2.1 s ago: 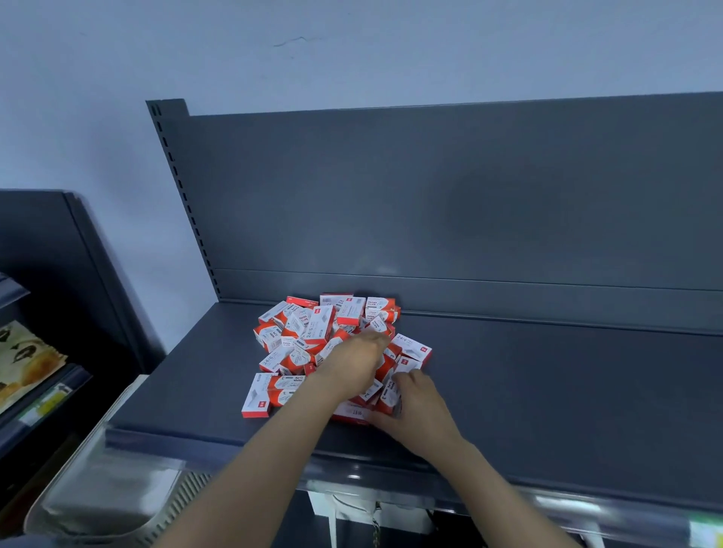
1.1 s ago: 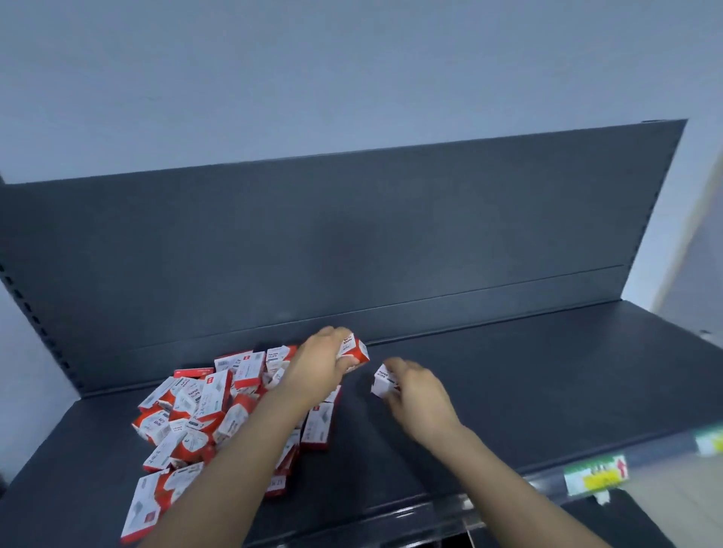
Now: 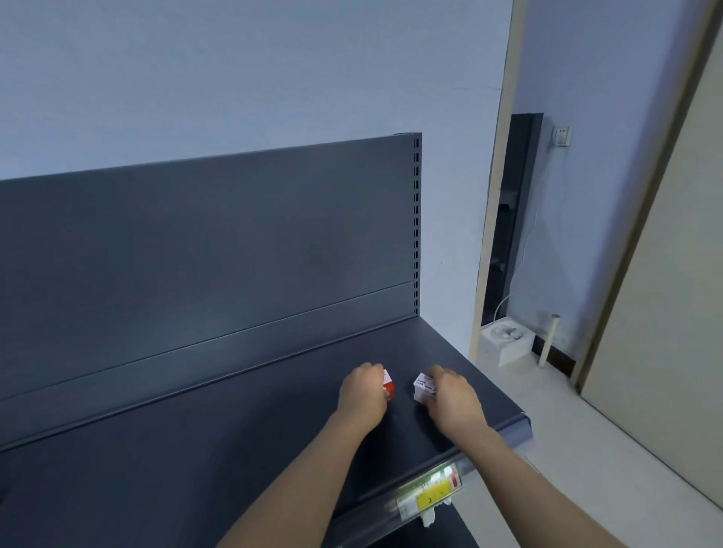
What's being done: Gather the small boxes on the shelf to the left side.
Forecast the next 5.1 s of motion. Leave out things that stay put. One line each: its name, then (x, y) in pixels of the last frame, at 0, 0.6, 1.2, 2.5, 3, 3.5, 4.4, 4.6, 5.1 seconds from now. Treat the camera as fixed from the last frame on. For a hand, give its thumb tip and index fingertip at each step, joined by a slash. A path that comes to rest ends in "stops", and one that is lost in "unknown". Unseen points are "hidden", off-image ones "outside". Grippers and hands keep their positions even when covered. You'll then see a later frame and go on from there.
flat red and white staple box: hidden hidden hidden outside outside (196, 447) (223, 476) stops
flat red and white staple box: hidden hidden hidden outside outside (235, 451) (274, 457) (282, 459) (282, 459)
left hand: (381, 390)/(377, 378) (336, 353)/(308, 320) outside outside outside (168, 456)/(173, 437) (181, 424)/(157, 385) (77, 439)/(36, 399) outside
right hand: (431, 392)/(428, 378) (370, 365)/(382, 332) (34, 461)/(68, 394) outside outside (234, 459)/(251, 434) (220, 428)/(247, 384) (136, 430)/(169, 377) outside

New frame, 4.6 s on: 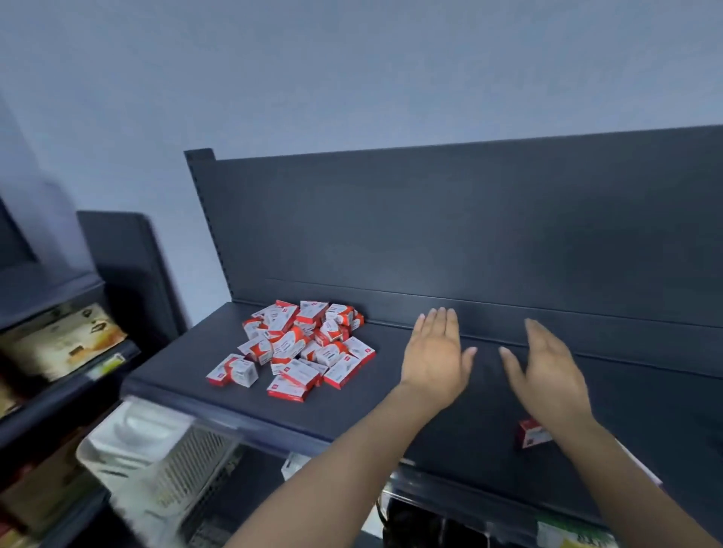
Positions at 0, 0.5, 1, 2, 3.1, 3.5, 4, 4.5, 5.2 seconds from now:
orange and white paper clip box: (242, 372) (242, 372) (249, 374) (388, 325) outside outside stops
orange and white paper clip box: hidden hidden (279, 342) (424, 331) outside outside stops
flat red and white staple box: (223, 369) (223, 369) (223, 369) (223, 369) (223, 369) (223, 369) (223, 369) (223, 369) (234, 360)
flat red and white staple box: hidden hidden hidden hidden hidden (301, 372) (301, 372) (301, 372) (283, 374)
left hand: (471, 340)/(448, 300) (292, 358)/(283, 321) (243, 378)/(263, 352) (394, 335)/(399, 314) outside unknown
right hand: (504, 354)/(531, 325) (341, 346)/(360, 314) (266, 346)/(290, 316) (411, 330)/(437, 307) outside outside (557, 343)/(573, 307) (298, 343)/(313, 315) (273, 374)/(291, 355)

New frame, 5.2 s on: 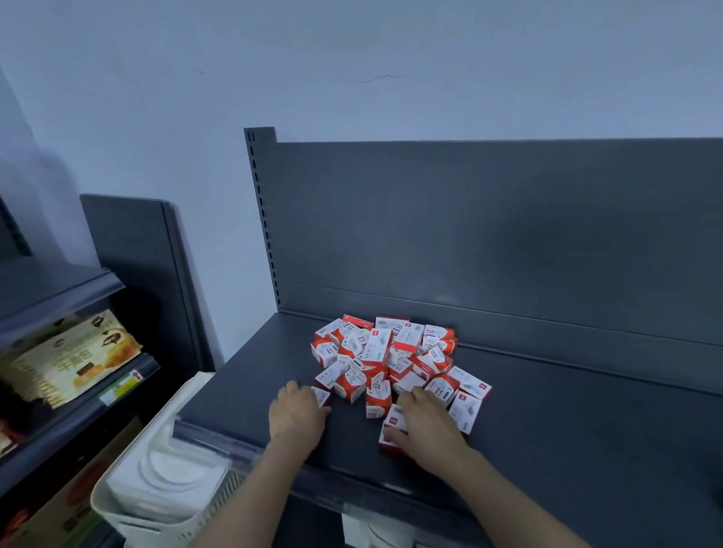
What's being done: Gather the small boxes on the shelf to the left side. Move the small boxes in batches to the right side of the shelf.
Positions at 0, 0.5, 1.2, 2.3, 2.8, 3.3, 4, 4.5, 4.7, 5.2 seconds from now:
flat red and white staple box: (319, 395) (377, 326) outside (711, 462) stops
flat red and white staple box: (396, 420) (431, 399) outside outside stops
flat red and white staple box: (376, 346) (376, 346) (376, 346) (376, 346) (376, 346) (376, 346) (385, 344) (402, 312) (478, 316) (712, 409)
flat red and white staple box: (408, 337) (408, 337) (408, 337) (408, 337) (408, 337) (408, 337) (406, 326) (433, 319) (508, 326) outside
left hand: (328, 400)/(307, 392) (381, 335)/(360, 331) outside/(717, 407) outside/(703, 325) (540, 364)/(496, 319) (395, 349)/(368, 315) (385, 341)/(374, 345) (407, 312)/(396, 314) (480, 318)/(474, 312) (715, 412)/(696, 404)
right hand: (385, 421)/(396, 393) (425, 405)/(433, 381) outside outside (566, 374)/(573, 335) (414, 345)/(425, 323) (398, 334)/(410, 329) (445, 329)/(442, 319) (520, 337)/(515, 321) outside

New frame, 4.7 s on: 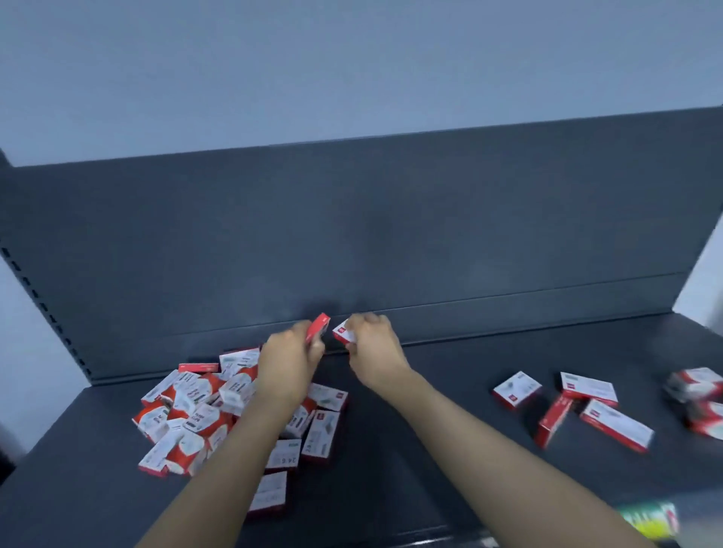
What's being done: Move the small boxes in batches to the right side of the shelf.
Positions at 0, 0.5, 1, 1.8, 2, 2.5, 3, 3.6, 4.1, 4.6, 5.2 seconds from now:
flat red and white staple box: (317, 328) (514, 350) (532, 382) (521, 386) (521, 386) (521, 386) (521, 386) hidden hidden hidden hidden
flat red and white staple box: (343, 331) (547, 357) (570, 373) (576, 381) (576, 381) (576, 381) (576, 381) (576, 381) (576, 381) hidden hidden
flat red and white staple box: (268, 493) (268, 493) (268, 493) (268, 493) (268, 493) (273, 490) (277, 485) (462, 372) (545, 368) (529, 380) (529, 380)
flat red and white staple box: (321, 434) (321, 434) (321, 434) (321, 434) (321, 434) (317, 433) (331, 424) (490, 353) (571, 361) (574, 366) (577, 374)
left hand: (314, 331)/(310, 326) (511, 354)/(500, 350) (544, 396)/(527, 370) (371, 395)/(334, 349) (311, 464)/(279, 408) (288, 508)/(273, 465) (295, 500)/(285, 456) (480, 384)/(466, 378) (557, 378)/(532, 368) (552, 345)/(505, 307) (367, 368)/(327, 328)
right hand: (358, 338)/(352, 323) (547, 364)/(544, 349) (571, 378)/(563, 364) (397, 375)/(403, 329) (332, 418)/(344, 383) (291, 443)/(315, 414) (335, 438)/(336, 413) (503, 361)/(497, 342) (584, 372)/(576, 353) (556, 347)/(564, 318) (386, 358)/(392, 315)

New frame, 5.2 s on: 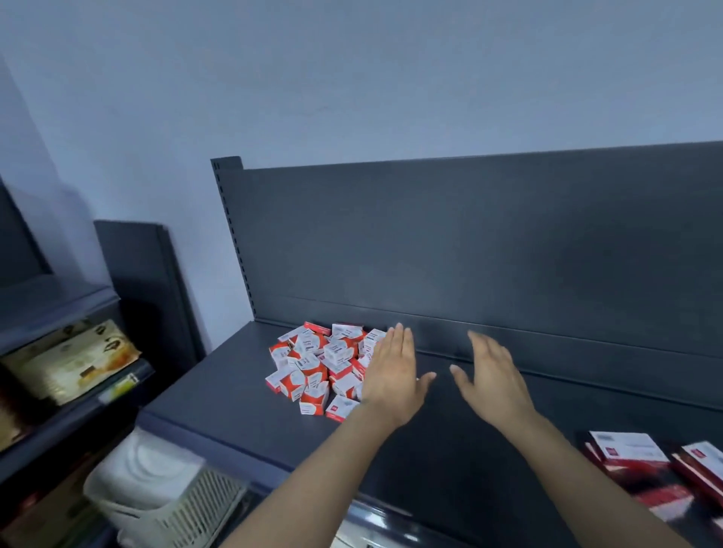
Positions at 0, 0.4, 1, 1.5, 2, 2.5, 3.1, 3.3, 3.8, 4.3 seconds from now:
orange and white paper clip box: hidden hidden (319, 337) (434, 313) outside outside outside stops
orange and white paper clip box: hidden hidden (319, 333) (451, 313) outside outside hidden hidden hidden hidden
left hand: (432, 364)/(407, 320) (326, 344)/(306, 314) (319, 337)/(317, 329) (437, 317)/(429, 315) outside outside outside outside/(678, 332) (446, 350)/(414, 318) (332, 360)/(322, 350)
right hand: (453, 361)/(471, 326) (342, 349)/(354, 330) (329, 347)/(337, 327) (453, 325)/(466, 307) outside outside outside outside (464, 355)/(482, 321) (359, 359)/(371, 341)

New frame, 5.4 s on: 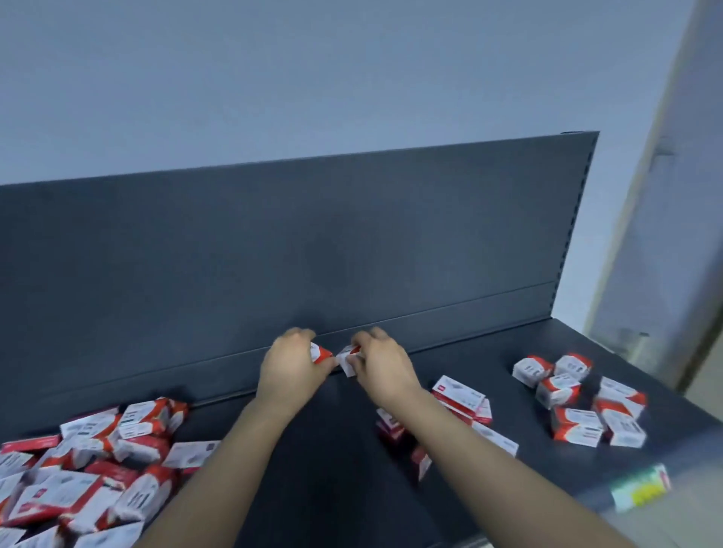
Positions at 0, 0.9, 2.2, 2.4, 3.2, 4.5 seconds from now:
orange and white paper clip box: (320, 354) (541, 363) hidden hidden hidden (528, 367)
orange and white paper clip box: (348, 359) (558, 354) hidden hidden hidden (570, 370)
orange and white paper clip box: hidden hidden hidden (39, 545) (108, 434) (497, 341)
orange and white paper clip box: (143, 494) (143, 494) (143, 494) (140, 493) (188, 442) (539, 333)
left hand: (337, 352)/(310, 354) (566, 363)/(537, 353) (113, 470)/(66, 437) (71, 511)/(32, 500) (110, 437)/(92, 443) (500, 345)/(491, 344)
right hand: (356, 352)/(356, 344) (571, 346)/(566, 334) (165, 460)/(184, 414) (112, 501)/(144, 456) (159, 460)/(195, 426) (531, 339)/(538, 326)

